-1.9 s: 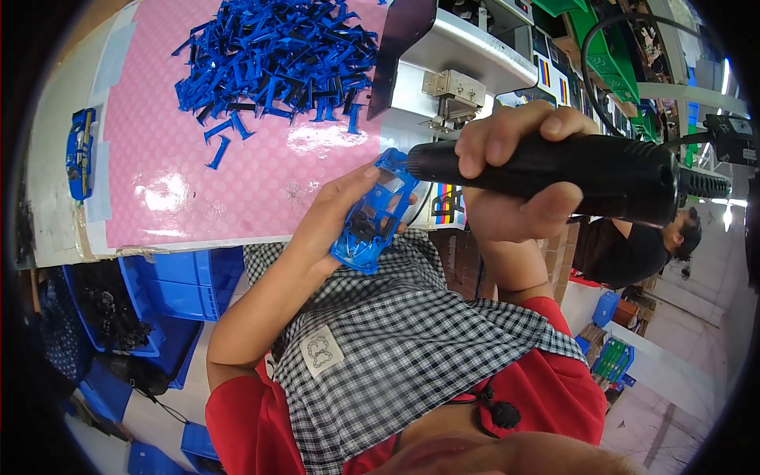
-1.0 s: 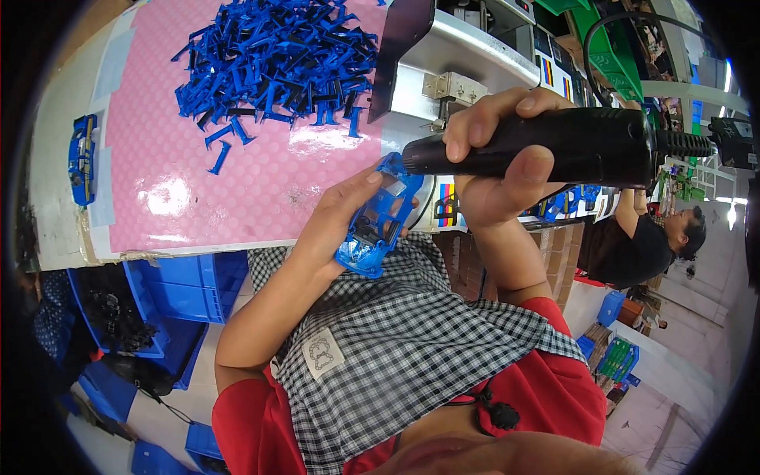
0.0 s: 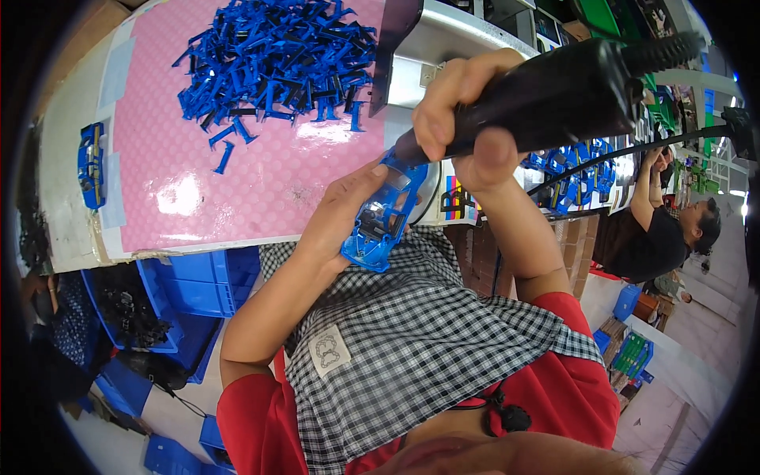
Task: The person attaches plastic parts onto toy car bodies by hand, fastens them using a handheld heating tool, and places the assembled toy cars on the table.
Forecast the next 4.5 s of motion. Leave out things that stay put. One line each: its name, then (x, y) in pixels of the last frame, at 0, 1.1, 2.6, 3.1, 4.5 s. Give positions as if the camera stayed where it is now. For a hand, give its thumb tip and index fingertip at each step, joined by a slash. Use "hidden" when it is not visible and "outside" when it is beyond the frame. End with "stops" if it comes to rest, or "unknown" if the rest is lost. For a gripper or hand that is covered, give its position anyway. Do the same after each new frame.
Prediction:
black corded handheld tool: (528, 104) (568, 221) (520, 157) (510, 159) (562, 208)
blue toy car body: (385, 211) (361, 236) (379, 234) (379, 231) (86, 152)
left hand: (382, 166)/(403, 166) (342, 191)/(379, 188) (364, 187)/(398, 190) (367, 186)/(396, 191) (109, 153)/(98, 127)
right hand: (505, 148)/(460, 80) (630, 300)/(614, 199) (560, 190)/(502, 111) (528, 202)/(475, 105) (589, 226)/(572, 180)

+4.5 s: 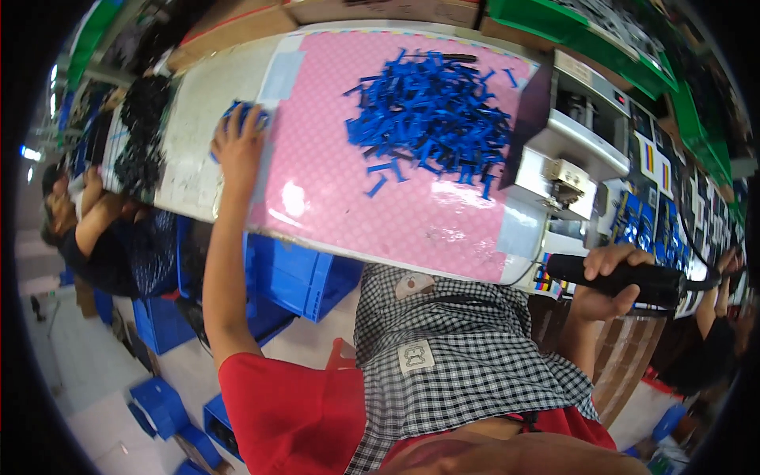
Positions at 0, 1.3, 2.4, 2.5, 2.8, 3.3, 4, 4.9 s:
black corded handheld tool: (617, 278) (647, 298) (601, 263) (602, 263) (607, 272) (608, 276) (623, 261) (610, 209)
blue toy car body: hidden (554, 268) (456, 222) (456, 221) (457, 220) (457, 223) (465, 227) (490, 240)
left hand: (260, 133)/(258, 108) (509, 271)/(565, 241) (443, 175)/(451, 165) (443, 176)/(451, 166) (442, 180)/(447, 169) (451, 199)/(449, 171) (475, 217)/(481, 176) (493, 202)/(511, 201)
right hand: (634, 293)/(630, 258) (633, 293)/(648, 273) (576, 287)/(597, 238) (570, 287)/(597, 238) (569, 294)/(602, 249) (558, 294)/(600, 248) (578, 287)/(611, 228) (604, 219)/(609, 167)

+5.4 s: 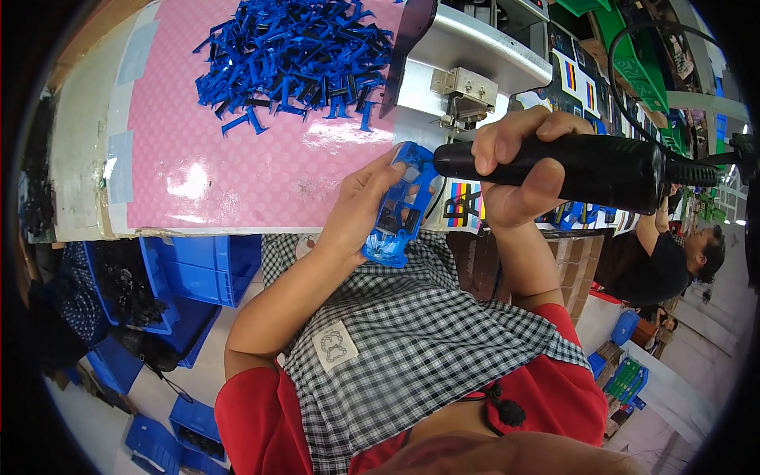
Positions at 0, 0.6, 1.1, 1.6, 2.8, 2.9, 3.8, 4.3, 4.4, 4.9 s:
black corded handheld tool: (556, 166) (593, 221) (601, 158) (563, 141) (616, 283) (628, 281) (626, 224) (610, 176) (619, 179) (620, 123)
blue toy car body: (401, 204) (402, 204) (403, 201) (405, 203) (94, 120) (101, 108) (89, 130) stops
blue toy car body: hidden hidden hidden hidden hidden hidden (559, 111) (538, 129) (541, 131) (542, 136)
blue toy car body: hidden hidden hidden hidden hidden hidden (611, 160) (611, 160) (607, 159) (583, 155)
left hand: (397, 162)/(417, 153) (398, 161)/(414, 149) (400, 157)/(418, 150) (398, 156)/(420, 154) (99, 136)/(89, 109) (107, 103)/(93, 74) (568, 123)/(560, 73) (543, 138)/(551, 88) (545, 141)/(554, 94) (551, 145)/(552, 101)
right hand: (556, 177)/(548, 119) (603, 331)/(627, 213) (641, 185)/(600, 104) (539, 153)/(541, 95) (619, 348)/(634, 286) (635, 336)/(640, 277) (618, 206)/(626, 209) (594, 178)/(618, 175) (604, 184)/(627, 182) (605, 133)/(616, 133)

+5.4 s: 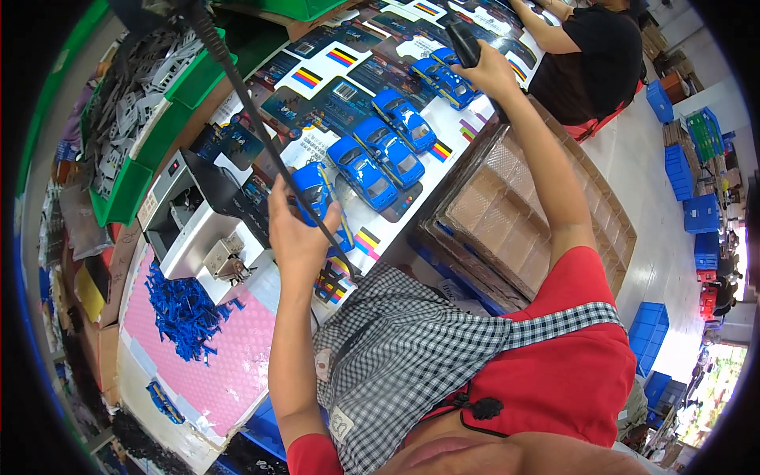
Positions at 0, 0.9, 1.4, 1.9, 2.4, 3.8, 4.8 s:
black corded handheld tool: (468, 50) (479, 114) (270, 346) (273, 351) (289, 341) (321, 350) (217, 354)
blue toy car body: (321, 204) (259, 343) (262, 351) (265, 354) (265, 354) (265, 354) (260, 343)
blue toy car body: (444, 81) (322, 196) (322, 196) (322, 196) (322, 196) (322, 196) hidden
blue toy car body: (451, 59) (328, 184) (328, 184) (328, 184) (328, 184) (328, 184) hidden
small blue plastic spoiler: hidden hidden (202, 363) (212, 365) (225, 370) (238, 334) hidden
left hand: (333, 207)/(289, 173) (294, 367)/(296, 346) (275, 357)/(271, 342) (223, 365)/(216, 362) (229, 373)/(224, 359) (245, 333)/(241, 323) (273, 347)/(241, 327)
right hand: (454, 68)/(473, 52) (442, 119)/(452, 95) (271, 384)/(268, 307) (281, 379)/(266, 330) (294, 372)/(281, 322) (324, 390)/(299, 345) (247, 399)/(197, 323)

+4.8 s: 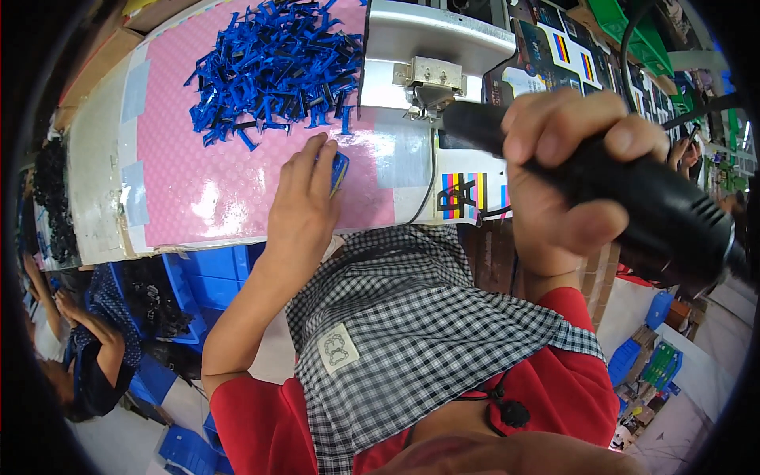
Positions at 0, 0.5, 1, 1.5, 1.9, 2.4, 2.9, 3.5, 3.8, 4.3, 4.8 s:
black corded handheld tool: (594, 178) (524, 129) (460, 136) (467, 137) (485, 140) (633, 162) (567, 118) (519, 139) (473, 108) (559, 213) (610, 166)
blue toy car body: (336, 176) (371, 214) (372, 215) (373, 215) (376, 213) (391, 211) (394, 206) (398, 208) (397, 231) (400, 220) (408, 212)
left hand: (332, 192)/(330, 141) (369, 178)/(391, 158) (367, 177)/(390, 158) (369, 177)/(392, 158) (370, 177)/(390, 157) (385, 177)/(407, 159) (387, 170)/(408, 158) (394, 172)/(414, 157) (384, 177)/(400, 180) (377, 183)/(388, 177) (398, 177)/(414, 166)
right hand: (606, 264)/(611, 131) (610, 133)/(533, 66) (449, 145)/(446, 84) (468, 148)/(460, 88) (503, 162)/(499, 80) (679, 298)/(701, 212) (637, 122)/(573, 54) (486, 152)/(497, 93) (401, 159)/(453, 105) (482, 239)/(501, 192) (625, 242)/(612, 119)

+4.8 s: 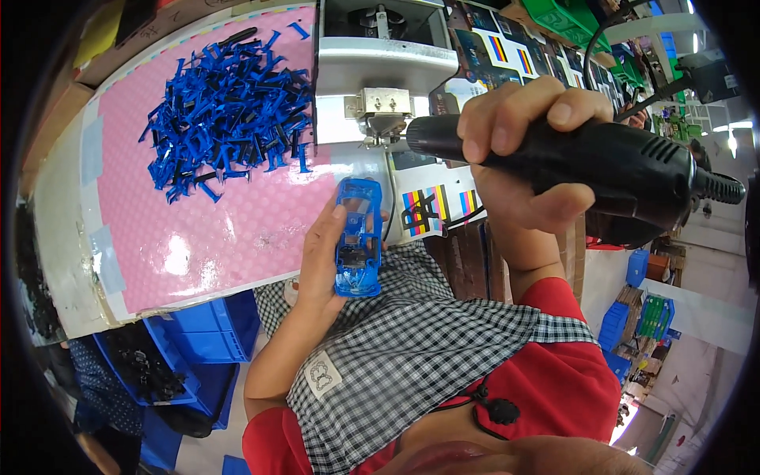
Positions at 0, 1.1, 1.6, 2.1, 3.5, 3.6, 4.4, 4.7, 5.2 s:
black corded handheld tool: (556, 157) (483, 177) (471, 163) (508, 205) (538, 231) (545, 236) (548, 257) (530, 258) (510, 273)
blue toy car body: (357, 237) (358, 241) (360, 238) (336, 261) hidden hidden (100, 248) stops
blue toy car body: (475, 146) (475, 146) (475, 146) (475, 146) hidden hidden (247, 200) (237, 216) (237, 216)
left hand: (340, 204)/(357, 189) (347, 202)/(365, 186) (344, 200)/(366, 190) (329, 230)/(329, 200) (453, 147)/(478, 130) (448, 149)/(477, 130) (250, 218)/(226, 186) (365, 261)/(362, 228) (349, 250)/(371, 257)
right hand: (586, 241)/(552, 102) (477, 209)/(459, 125) (461, 175)/(451, 127) (567, 250)/(530, 185) (506, 221)/(535, 205) (511, 229)/(536, 211) (603, 294)/(581, 241) (607, 303)/(584, 239) (585, 336)/(566, 261)

